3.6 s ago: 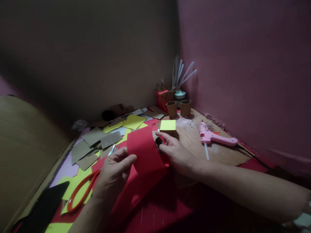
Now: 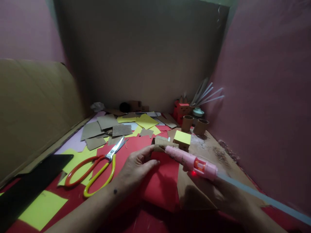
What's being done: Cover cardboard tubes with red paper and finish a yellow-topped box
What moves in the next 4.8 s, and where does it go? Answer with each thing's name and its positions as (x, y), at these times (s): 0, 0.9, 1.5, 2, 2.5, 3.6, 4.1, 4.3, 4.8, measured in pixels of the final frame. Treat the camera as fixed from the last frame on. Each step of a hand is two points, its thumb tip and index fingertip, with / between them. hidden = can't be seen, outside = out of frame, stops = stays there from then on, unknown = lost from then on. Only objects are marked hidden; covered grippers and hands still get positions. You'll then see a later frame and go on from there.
small red paper sheet: (163, 179) (163, 183) (163, 182) (162, 179) (161, 177) (159, 175) (158, 173) (158, 173) (156, 168)
long cardboard tube: (164, 145) (166, 147) (166, 147) (166, 146) (164, 144) (162, 142) (161, 142) (161, 141) (159, 137)
pink hot glue gun: (195, 165) (195, 166) (198, 166) (201, 165) (203, 164) (205, 163) (205, 161) (213, 160) (228, 158)
left hand: (160, 161)/(167, 147) (161, 164)/(166, 148) (161, 163)/(167, 148) (161, 161)/(167, 146) (160, 158)/(164, 146) (159, 157)/(160, 145) (157, 155)/(159, 144) (157, 154)/(158, 144) (157, 151)/(155, 139)
right hand: (192, 173)/(178, 154) (189, 177)/(178, 153) (193, 178)/(182, 158) (194, 177)/(184, 153) (198, 176)/(187, 157) (200, 173)/(191, 164) (200, 171)/(189, 159) unknown

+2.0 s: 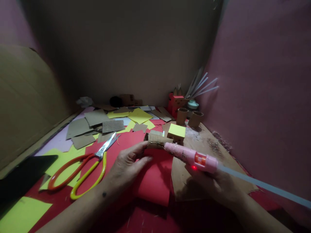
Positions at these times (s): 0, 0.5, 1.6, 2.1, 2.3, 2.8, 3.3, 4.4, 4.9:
small red paper sheet: (155, 175) (154, 173) (153, 171) (152, 170) (151, 169) (149, 165) (152, 167) (157, 165) (157, 165)
long cardboard tube: (159, 140) (157, 139) (155, 137) (154, 136) (154, 136) (152, 132) (154, 134) (158, 138) (159, 138)
pink hot glue gun: (196, 159) (198, 157) (199, 155) (200, 154) (208, 153) (223, 150) (222, 150) (230, 153) (230, 153)
left hand: (154, 156)/(160, 141) (153, 154)/(157, 141) (151, 153)/(152, 140) (150, 150)/(151, 139) (149, 150)/(151, 139) (149, 147)/(147, 134) (149, 149)/(148, 135) (152, 149)/(152, 142) (152, 149)/(151, 146)
right hand: (189, 171)/(178, 147) (193, 169)/(181, 151) (194, 165)/(186, 158) (194, 164)/(184, 153) unknown

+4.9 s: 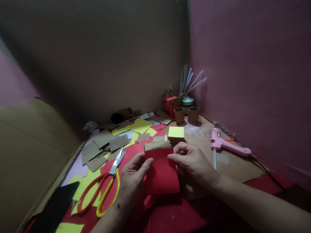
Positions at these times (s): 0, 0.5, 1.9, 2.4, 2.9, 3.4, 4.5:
small red paper sheet: (161, 171) (162, 171) (162, 172) (162, 173) (161, 175) (166, 177) (192, 174)
long cardboard tube: (158, 146) (157, 146) (157, 148) (158, 149) (156, 151) (155, 149) (170, 156)
left hand: (154, 158)/(154, 154) (150, 158)/(151, 158) (150, 158)/(153, 159) (149, 160)/(150, 160) (152, 158)/(153, 151) (152, 158)/(155, 146) unknown
right hand: (167, 154)/(176, 158) (166, 155)/(175, 158) (166, 156)/(171, 155) (167, 157)/(167, 157) (166, 159)/(172, 165) (167, 152)/(164, 154) (183, 158)/(173, 155)

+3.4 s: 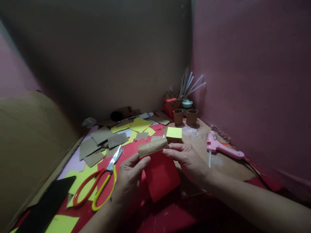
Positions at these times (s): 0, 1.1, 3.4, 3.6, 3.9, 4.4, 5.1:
small red paper sheet: (161, 175) (186, 173) (188, 180) (188, 181) (186, 180) (182, 166) (182, 179)
long cardboard tube: (153, 148) (166, 155) (164, 160) (164, 161) (165, 161) (167, 142) (172, 148)
scissors with red and yellow handles: (105, 172) hidden (144, 194) hidden hidden hidden (93, 178)
right hand: (164, 151)/(161, 153) (179, 157)/(170, 154) (179, 162)/(173, 167) (179, 163)/(173, 169) (178, 160)/(172, 164) (179, 142)/(177, 147) (177, 157)/(170, 148)

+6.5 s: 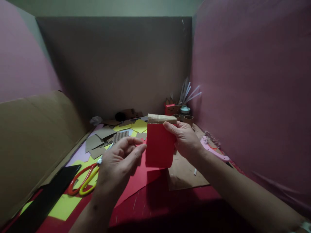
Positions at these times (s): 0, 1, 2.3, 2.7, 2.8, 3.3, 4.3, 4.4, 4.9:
small red paper sheet: (160, 145) (155, 155) (145, 143) (151, 135) (151, 138) (150, 146) stops
long cardboard tube: (162, 120) (158, 143) (150, 151) (152, 142) (151, 143) (149, 144) (152, 145) (152, 146) hidden
left hand: (150, 145)/(147, 147) (154, 144)/(160, 142) unknown
right hand: (164, 123)/(161, 123) (163, 149)/(157, 142) (152, 150)/(152, 151) (151, 149)/(155, 147) (151, 148)/(153, 145) (156, 140)/(156, 147) (157, 147)/(159, 149) (157, 147)/(156, 147) (160, 146)/(155, 144)

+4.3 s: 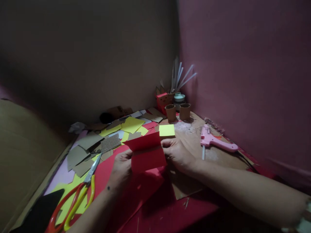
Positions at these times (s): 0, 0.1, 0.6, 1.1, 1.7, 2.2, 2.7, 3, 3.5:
small red paper sheet: (147, 153) (147, 154) (147, 152) (147, 154) (147, 156) (147, 157) (148, 158) stops
long cardboard tube: (147, 151) (148, 152) hidden hidden (163, 160) (163, 162) hidden hidden hidden
left hand: (150, 160)/(147, 153) (150, 160)/(148, 153) (151, 163)/(149, 163) (148, 161)/(147, 158) (150, 161)/(146, 152) (152, 161)/(150, 148) (151, 162)/(147, 148) (149, 160)/(145, 148) (146, 157)/(142, 153)
right hand: (154, 153)/(158, 154) (155, 153)/(154, 153) (158, 151)/(151, 150) (154, 153)/(150, 150) (158, 154)/(146, 148) (159, 156)/(144, 144) (157, 156)/(146, 153) (156, 155)/(146, 148) (157, 156)/(146, 152)

